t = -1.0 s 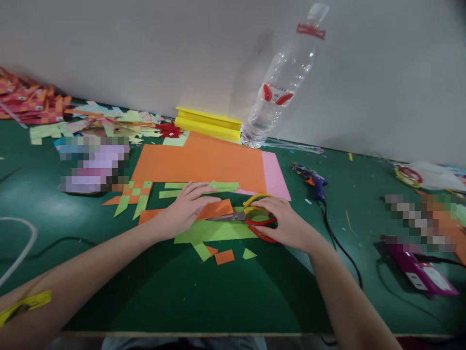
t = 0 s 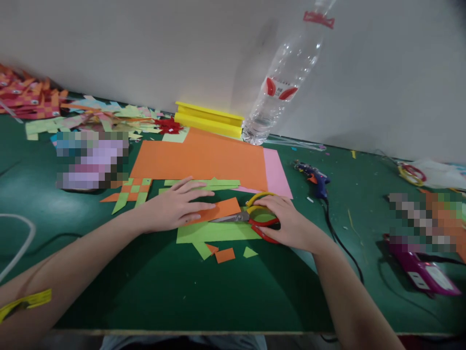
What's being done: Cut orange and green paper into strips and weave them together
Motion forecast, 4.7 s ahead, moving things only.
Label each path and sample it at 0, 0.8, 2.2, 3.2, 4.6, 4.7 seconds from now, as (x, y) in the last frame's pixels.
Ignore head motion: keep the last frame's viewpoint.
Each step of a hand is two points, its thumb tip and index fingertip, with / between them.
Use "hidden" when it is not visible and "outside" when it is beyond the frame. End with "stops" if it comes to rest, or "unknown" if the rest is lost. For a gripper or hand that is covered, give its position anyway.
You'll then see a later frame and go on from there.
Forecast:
scissors with red and yellow handles: (246, 216) (251, 215) (243, 216) (237, 222) (245, 218) (242, 219)
left hand: (199, 213)/(215, 208) (209, 209)/(220, 204) (200, 206)/(220, 208) (198, 206)/(220, 208) (205, 207)/(212, 200) (204, 207)/(214, 204)
right hand: (259, 227)/(253, 209) (264, 227)/(256, 209) (257, 227)/(248, 207) (249, 232)/(240, 212) (257, 229)/(249, 210) (255, 230)/(248, 212)

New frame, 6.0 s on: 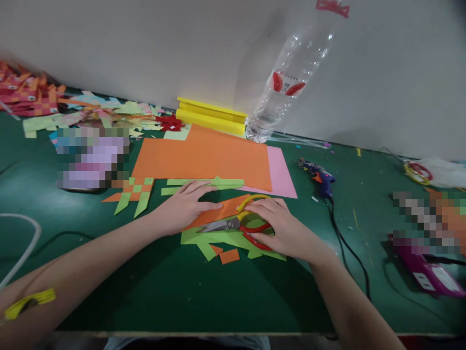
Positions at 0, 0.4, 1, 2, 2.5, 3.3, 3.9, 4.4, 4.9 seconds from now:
scissors with red and yellow handles: (237, 223) (232, 224) (226, 228) (221, 238) (234, 232) (226, 236) stops
wide green paper strip: (235, 238) (235, 238) (223, 239) (233, 237) (225, 246) stops
left hand: (198, 204)/(220, 208) (199, 204)/(220, 207) (199, 204)/(219, 208) (202, 203)/(218, 204) (202, 197)/(215, 192) (206, 203)/(213, 197) stops
right hand: (249, 234)/(241, 213) (245, 235)/(237, 215) (238, 240)/(232, 219) (235, 248)/(227, 227) (248, 245)/(240, 223) (239, 248)/(232, 226) stops

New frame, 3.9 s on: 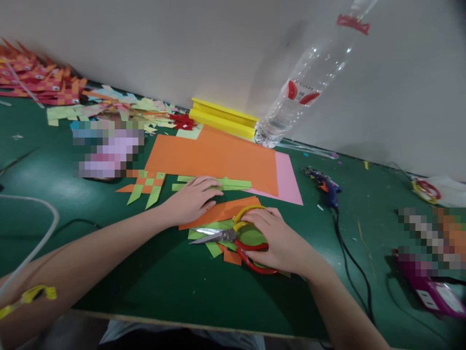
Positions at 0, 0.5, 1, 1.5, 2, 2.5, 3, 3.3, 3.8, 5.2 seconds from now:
scissors with red and yellow handles: (233, 235) (233, 235) (233, 234) (227, 234) (220, 235) (219, 240) (267, 211) (288, 189) stops
long orange paper strip: (222, 211) (222, 211) (222, 211) (222, 211) (222, 211) (222, 211) (222, 211) (236, 211) (239, 210) (217, 202)
wide green paper strip: (232, 244) (232, 244) (232, 244) (238, 240) (235, 244) (237, 245) (246, 255) (246, 255) (245, 244) (241, 239)
small orange paper rectangle: (232, 257) (232, 257) (232, 257) (229, 259) (222, 262) stops
left hand: (214, 201)/(222, 197) (215, 201)/(222, 197) (214, 201)/(221, 197) (214, 201)/(222, 196) (215, 202)/(223, 194) (216, 204)/(224, 195) (212, 190)/(218, 185) (219, 228)/(229, 207) (216, 222)/(230, 212) (221, 212)/(222, 199)
right hand: (246, 249)/(240, 227) (244, 248)/(239, 225) (244, 248)/(240, 226) (239, 249)/(235, 224) (232, 250)/(228, 226) (233, 252)/(226, 228) (274, 226)/(269, 203) (284, 199)/(297, 185) (259, 216)/(250, 205) (234, 199)/(233, 191)

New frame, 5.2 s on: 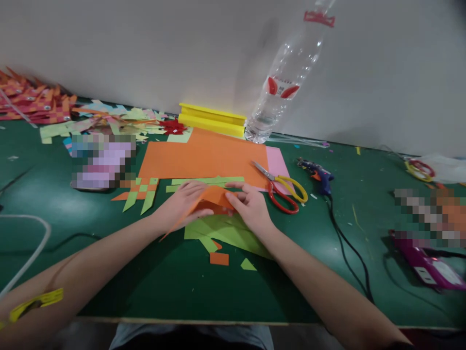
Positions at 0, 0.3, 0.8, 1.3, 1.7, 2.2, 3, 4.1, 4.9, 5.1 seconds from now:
long orange paper strip: (206, 199) (198, 203) (178, 184) (177, 184) (187, 187) (185, 194) (176, 195) (175, 191) (174, 184) (175, 184)
left hand: (214, 209)/(215, 197) (211, 215)/(218, 188) (201, 194)/(193, 193) (193, 188)/(196, 186) (206, 202)/(204, 187) (206, 204)/(204, 190) (209, 210)/(206, 202) (209, 210)/(207, 198) (206, 204)/(204, 198) (206, 203)/(204, 197)
right hand: (225, 195)/(224, 188) (225, 203)/(221, 200) (222, 209)/(221, 197) (224, 207)/(223, 199) (225, 203)/(223, 203) (225, 203)/(225, 203) (217, 217)/(225, 206) (218, 212)/(220, 209) (220, 209)/(220, 211) (221, 209)/(220, 212)

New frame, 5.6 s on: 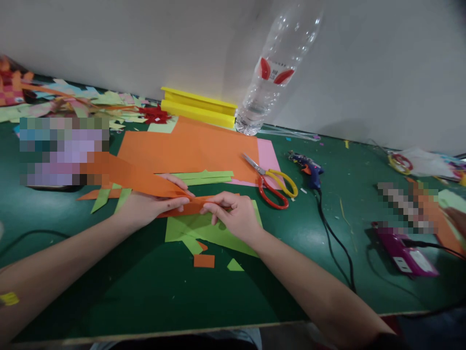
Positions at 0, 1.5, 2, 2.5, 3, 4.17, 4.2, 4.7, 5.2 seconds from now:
long orange paper strip: (144, 181) (169, 180) (203, 181) (234, 201) (229, 177) (243, 200) (243, 201) (247, 188) (248, 192)
left hand: (188, 200)/(186, 193) (174, 177)/(167, 175) (172, 183)/(164, 179) (195, 212)/(191, 202) (193, 211)/(194, 207) stops
right hand: (205, 206)/(204, 210) (216, 192)/(217, 195) (228, 193)/(231, 185) (204, 210)/(208, 201) (209, 203)/(211, 199) (198, 219)/(202, 202) (198, 219)/(200, 203) (204, 207)/(204, 206) (204, 209)/(203, 203)

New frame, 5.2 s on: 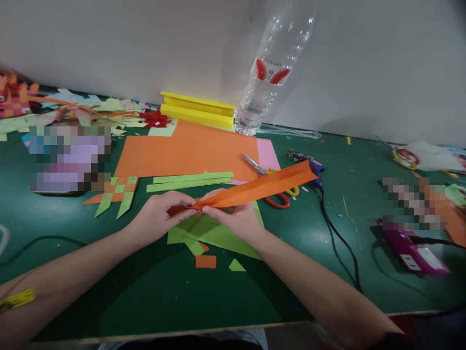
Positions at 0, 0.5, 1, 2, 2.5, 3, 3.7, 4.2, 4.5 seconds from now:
long orange paper strip: (248, 192) (251, 194) (249, 189) (253, 196) (253, 197) (253, 196) (254, 201) stops
left hand: (195, 211)/(195, 210) (197, 215)/(198, 209) (196, 211)/(195, 214) (197, 213)/(195, 218) (196, 213)/(195, 219) (196, 214)/(194, 219) (197, 214)/(194, 220) (196, 216)/(195, 218) (197, 216)/(191, 221)
right hand: (204, 210)/(203, 204) (205, 208)/(208, 206) (204, 208)/(207, 207) (203, 208)/(205, 209) (203, 208)/(207, 209) (203, 209)/(208, 210) (202, 210)/(209, 213) stops

